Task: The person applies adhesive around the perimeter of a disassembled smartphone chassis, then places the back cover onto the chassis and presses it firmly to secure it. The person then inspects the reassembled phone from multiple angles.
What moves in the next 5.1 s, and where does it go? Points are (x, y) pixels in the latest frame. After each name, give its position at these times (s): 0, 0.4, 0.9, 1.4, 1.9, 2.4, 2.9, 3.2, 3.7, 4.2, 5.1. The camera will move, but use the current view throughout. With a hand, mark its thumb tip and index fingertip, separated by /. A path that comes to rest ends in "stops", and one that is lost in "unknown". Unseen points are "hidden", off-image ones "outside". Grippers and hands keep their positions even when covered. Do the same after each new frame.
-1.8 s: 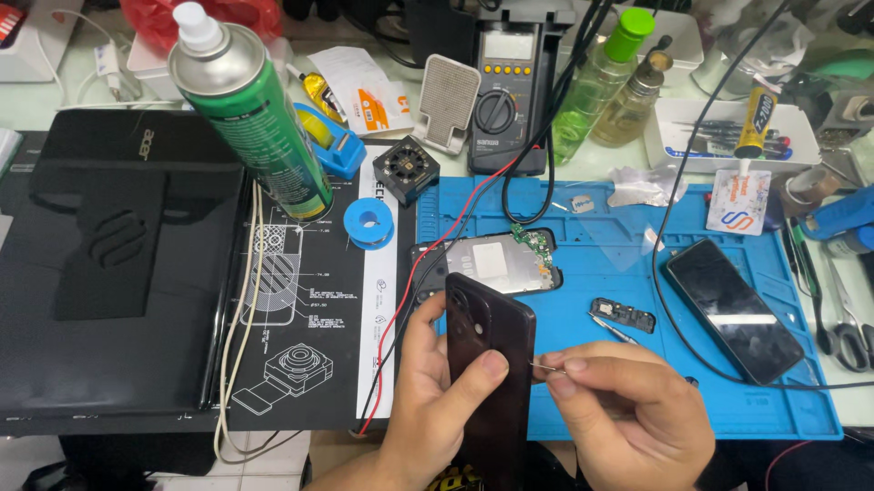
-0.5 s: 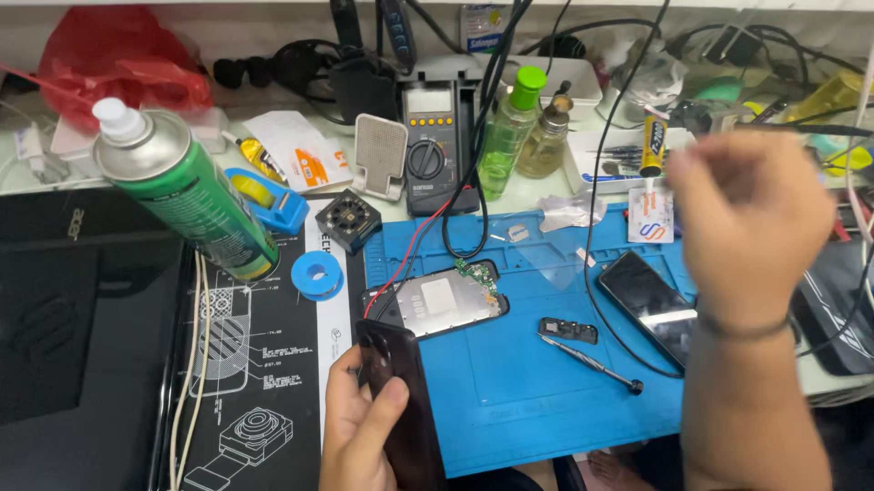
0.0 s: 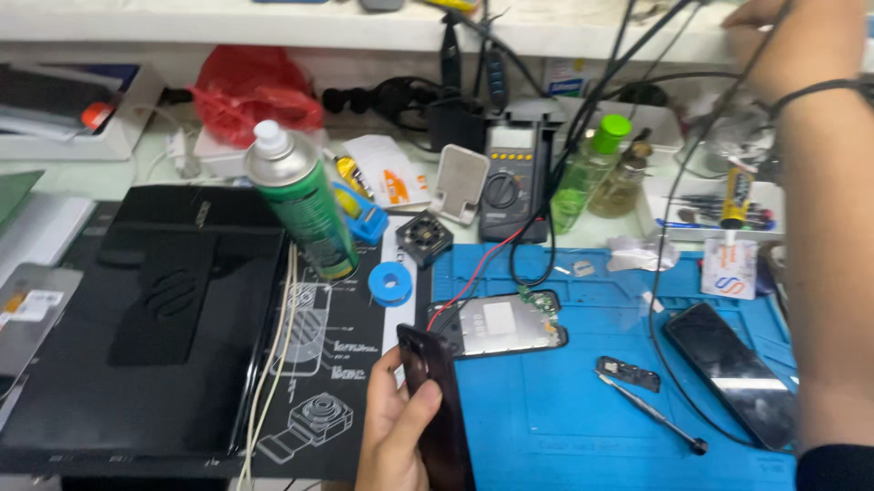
dark purple smartphone: (437, 409) (454, 414) (471, 431) (454, 406) (455, 396) (477, 428) (499, 429) (506, 434) (505, 432) (504, 430) (515, 452)
left hand: (430, 390)/(416, 346) (447, 385)/(432, 340) (471, 403)/(447, 348) (449, 376)/(423, 333) (472, 398)/(418, 333) (497, 429)/(442, 353) (515, 452)/(472, 376) (519, 462)/(482, 385) (514, 457)/(483, 381) (519, 445)/(488, 368) (520, 446)/(510, 388)

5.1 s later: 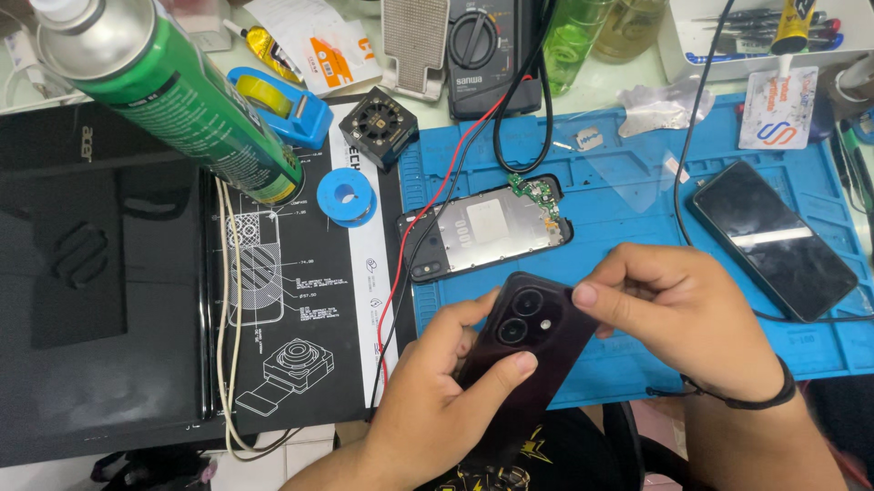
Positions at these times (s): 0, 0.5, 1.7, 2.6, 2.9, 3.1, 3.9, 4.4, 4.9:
dark purple smartphone: (519, 366) (508, 373) (488, 384) (465, 383) (468, 385) (463, 381) stops
left hand: (523, 364)/(506, 299) (515, 381)/(505, 307) (491, 395)/(482, 320) (467, 387)/(458, 312) (472, 390)/(458, 311) (470, 389)/(456, 311) (463, 397)/(447, 322) stops
right hand: (589, 297)/(587, 306) (598, 319)/(586, 322) (566, 335)/(567, 342) (578, 338)/(544, 325) (544, 329)/(552, 337) (548, 331)/(546, 337) (568, 339)/(537, 330) (559, 345)/(542, 337) (551, 336)/(532, 330)

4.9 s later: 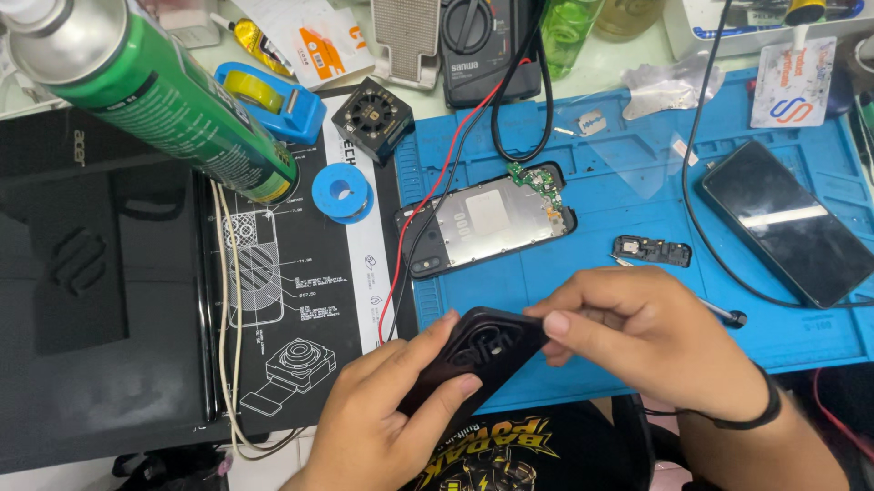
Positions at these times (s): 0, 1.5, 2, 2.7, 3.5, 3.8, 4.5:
dark purple smartphone: (470, 371) (455, 369) (451, 378) (451, 377) (449, 362) (452, 364) (458, 356)
left hand: (468, 394)/(451, 317) (484, 382)/(444, 286) (474, 384)/(440, 283) (475, 379)/(430, 288) (475, 357)/(427, 271) (479, 358)/(433, 273) (481, 349)/(436, 269)
right hand: (557, 329)/(538, 323) (520, 335)/(515, 291) (511, 351)/(499, 290) (510, 338)/(504, 300) (509, 324)/(504, 285) (513, 323)/(507, 295) (525, 309)/(509, 302)

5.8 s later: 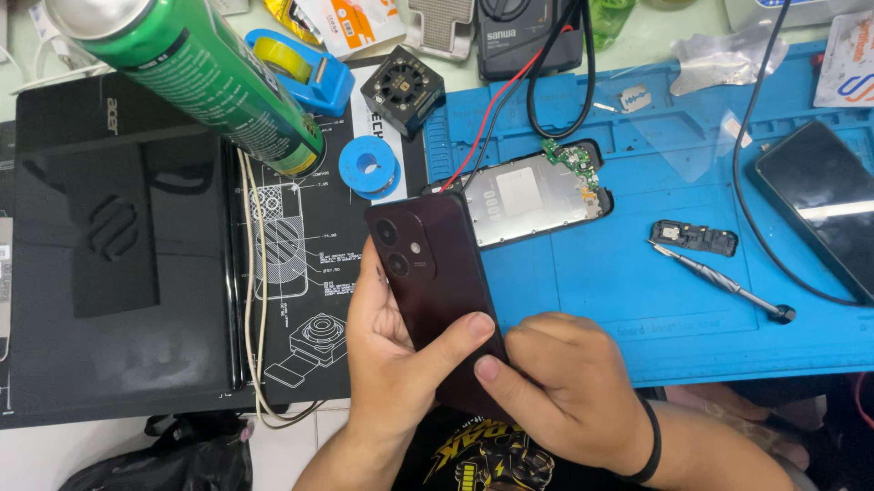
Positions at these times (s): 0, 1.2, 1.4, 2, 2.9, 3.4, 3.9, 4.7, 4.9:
dark purple smartphone: (442, 303) (461, 235) (444, 230) (431, 226) (530, 325) (544, 329) (555, 323) (571, 330) (574, 331)
left hand: (484, 318)/(422, 215) (479, 312)/(420, 217) (468, 293)/(405, 215) (467, 288)/(390, 222) (516, 364)/(471, 279) (555, 346)/(537, 312) (546, 337)/(541, 299) (556, 337)/(549, 302) (557, 341)/(548, 304)
right hand: (484, 366)/(538, 383) (535, 307)/(520, 273) (537, 311)/(522, 253) (503, 337)/(528, 225) (580, 342)/(606, 302) (589, 341)/(608, 302) (593, 335)/(616, 298) (601, 341)/(616, 315) (617, 344)/(618, 320)

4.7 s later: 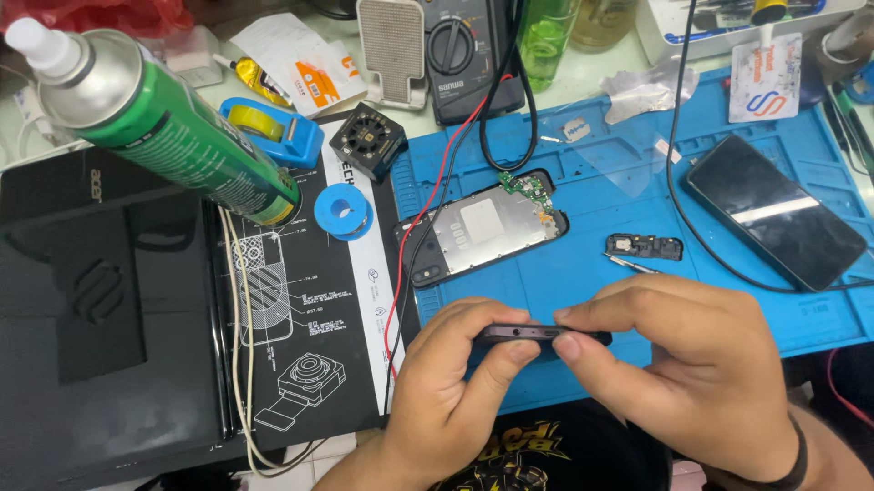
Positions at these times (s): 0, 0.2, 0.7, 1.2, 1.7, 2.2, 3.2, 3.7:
dark purple smartphone: (541, 341) (544, 342) (549, 346) (531, 345) (540, 348) (551, 348) (486, 369) (482, 368)
left hand: (529, 350)/(519, 318) (530, 354)/(518, 320) (542, 360)/(530, 324) (514, 355)/(512, 317) (521, 364)/(514, 333) (535, 365)/(526, 333) (480, 327)/(468, 275) (478, 337)/(467, 281)
right hand: (569, 349)/(579, 323) (583, 350)/(581, 327) (574, 356)/(584, 330) (588, 361)/(576, 320) (569, 360)/(577, 325) (584, 363)/(593, 336) (510, 346)/(552, 338) (504, 338)/(554, 353)

